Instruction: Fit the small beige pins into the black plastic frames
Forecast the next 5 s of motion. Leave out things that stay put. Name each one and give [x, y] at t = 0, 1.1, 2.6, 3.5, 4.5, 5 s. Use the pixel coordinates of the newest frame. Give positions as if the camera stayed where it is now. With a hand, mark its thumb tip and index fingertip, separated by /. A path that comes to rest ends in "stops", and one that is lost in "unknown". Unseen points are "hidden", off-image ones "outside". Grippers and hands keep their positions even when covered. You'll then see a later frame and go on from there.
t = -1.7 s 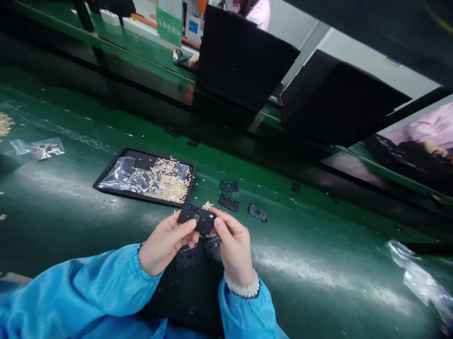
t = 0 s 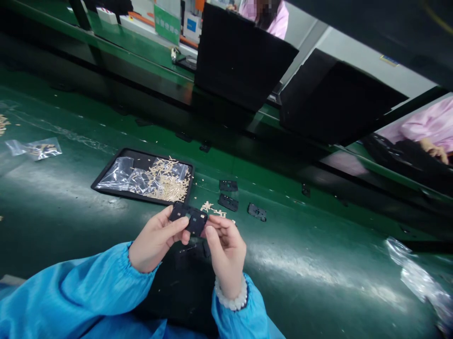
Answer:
black plastic frame: [189, 218] [204, 200] [201, 207] [198, 205] [223, 197] [281, 174]
left hand: [194, 219]/[188, 220] [197, 207]/[194, 206] [189, 213]/[187, 214] [190, 208]/[184, 214] [202, 210]/[202, 196] [215, 200]/[215, 204]
right hand: [207, 227]/[206, 220] [220, 212]/[213, 210] [222, 217]/[215, 220] [215, 226]/[209, 226] [235, 203]/[233, 201] [266, 187]/[269, 191]

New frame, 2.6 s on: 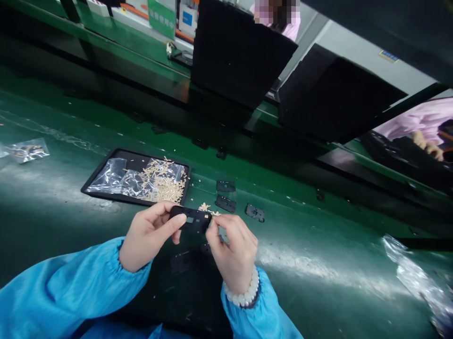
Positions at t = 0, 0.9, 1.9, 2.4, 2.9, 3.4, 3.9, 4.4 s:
black plastic frame: [191, 219] [187, 219] [219, 202] [279, 177] stops
small beige pin: hidden hidden hidden hidden hidden [227, 215] [219, 218] [215, 212]
left hand: [184, 218]/[181, 219] [184, 213]/[179, 219] [197, 214]/[198, 198] [212, 202]/[212, 206] [233, 223]/[231, 225] [224, 213]/[226, 214] [218, 214]/[217, 211] [202, 208]/[207, 201]
right hand: [218, 221]/[211, 225] [211, 231]/[204, 231] [232, 205]/[230, 203] [264, 187]/[267, 191] [245, 222]/[243, 222] [228, 218]/[225, 218] [227, 219]/[223, 217] [216, 214]/[216, 221]

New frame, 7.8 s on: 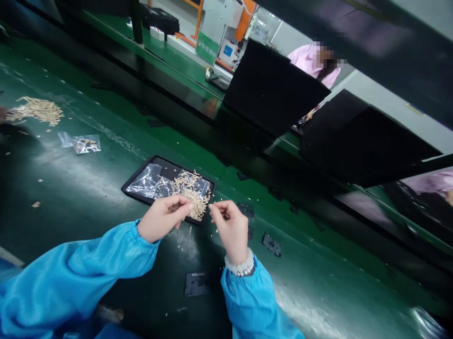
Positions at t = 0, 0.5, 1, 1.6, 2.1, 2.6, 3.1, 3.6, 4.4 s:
black plastic frame: [295, 209] [295, 209] [295, 209] [290, 200] [284, 200] [211, 232] [208, 233] [199, 231] [198, 231]
small beige pin: [194, 204] [195, 209] [195, 208] [187, 199] [214, 224] [213, 239] [221, 242] [197, 253] [195, 250]
left hand: [194, 207]/[190, 214] [193, 208]/[195, 211] [191, 208]/[194, 212] [186, 201]/[183, 200] [214, 217]/[213, 224] [212, 233]/[207, 242] [209, 230]/[210, 220] [206, 229]/[206, 213] [204, 230]/[205, 213]
right hand: [213, 206]/[211, 207] [201, 212]/[194, 211] [209, 205]/[206, 208] [284, 198]/[284, 196] [284, 199]/[280, 203] [226, 236]/[220, 237] [222, 242]/[220, 253] [203, 248]/[201, 265] [200, 246]/[198, 259]

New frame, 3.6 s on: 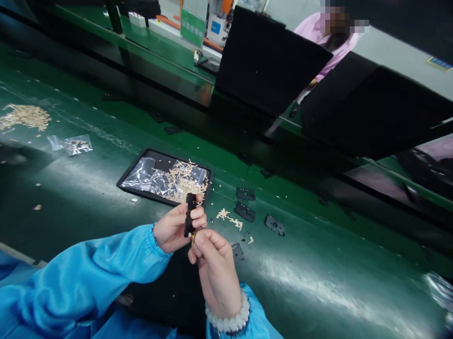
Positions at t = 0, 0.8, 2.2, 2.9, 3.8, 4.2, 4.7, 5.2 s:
black plastic frame: [190, 216] [189, 215] [191, 214] [187, 222] [198, 221] [197, 221] [201, 222] [199, 200]
left hand: [200, 214]/[201, 200] [199, 215]/[199, 200] [198, 208]/[196, 205] [193, 221]/[185, 210] [203, 216]/[199, 216] [202, 215]/[197, 218] [198, 219]/[205, 218] [203, 201]/[196, 198]
right hand: [198, 233]/[199, 249] [196, 231]/[196, 243] [198, 235]/[196, 246] [205, 246]/[199, 239] [207, 231]/[201, 225] [204, 236]/[198, 226] [207, 227]/[199, 218] [217, 214]/[211, 206]

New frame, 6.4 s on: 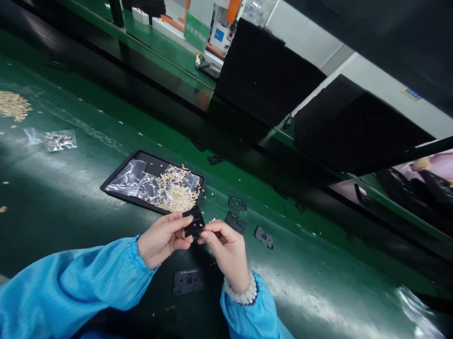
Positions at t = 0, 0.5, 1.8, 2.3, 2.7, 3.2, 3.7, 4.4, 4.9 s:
black plastic frame: [193, 222] [196, 223] [261, 259] [258, 266] [256, 271] stops
small beige pin: hidden hidden hidden [242, 242] [225, 241] [205, 233] [192, 228] [173, 210] [172, 210]
left hand: [192, 219]/[190, 222] [194, 218]/[195, 222] [240, 244]/[238, 242] [243, 236]/[242, 243] [223, 238]/[223, 241] [200, 231]/[206, 233] [186, 228]/[187, 234] [171, 210]/[172, 216] [168, 210]/[174, 213]
right hand: [202, 232]/[201, 235] [206, 228]/[201, 225] [257, 261]/[261, 247] [251, 257]/[241, 248] [225, 242]/[221, 250] [205, 235]/[203, 244] [196, 233]/[191, 239] [195, 208]/[191, 211] [178, 211]/[169, 212]

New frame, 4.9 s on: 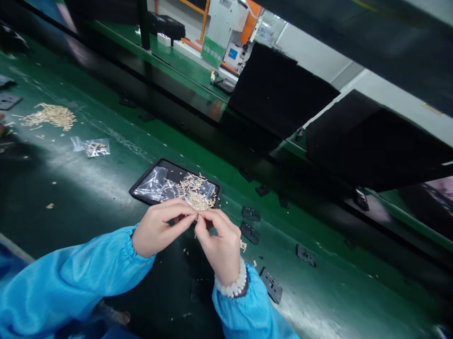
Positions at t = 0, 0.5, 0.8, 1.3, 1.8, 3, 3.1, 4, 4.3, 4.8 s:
black plastic frame: [204, 290] [204, 290] [204, 290] [204, 290] [204, 290] [214, 283] [221, 286] [215, 259] stops
small beige pin: [197, 217] [191, 204] [197, 213] [200, 220] [208, 217] [241, 298] [253, 313] [211, 278] stops
left hand: [193, 216]/[198, 219] [193, 205]/[188, 209] [197, 211]/[195, 215] [198, 216]/[202, 221] [204, 217]/[204, 223] [208, 273]/[220, 282] [213, 271]/[221, 279] [224, 252]/[216, 240] [225, 249]/[218, 240] [224, 248]/[220, 240]
right hand: [202, 218]/[194, 218] [213, 207]/[203, 199] [202, 217]/[196, 215] [208, 218]/[203, 219] [213, 219]/[208, 213] [246, 302]/[242, 315] [256, 310]/[252, 322] [213, 278]/[212, 291] [214, 280]/[214, 292] [215, 282]/[214, 294]

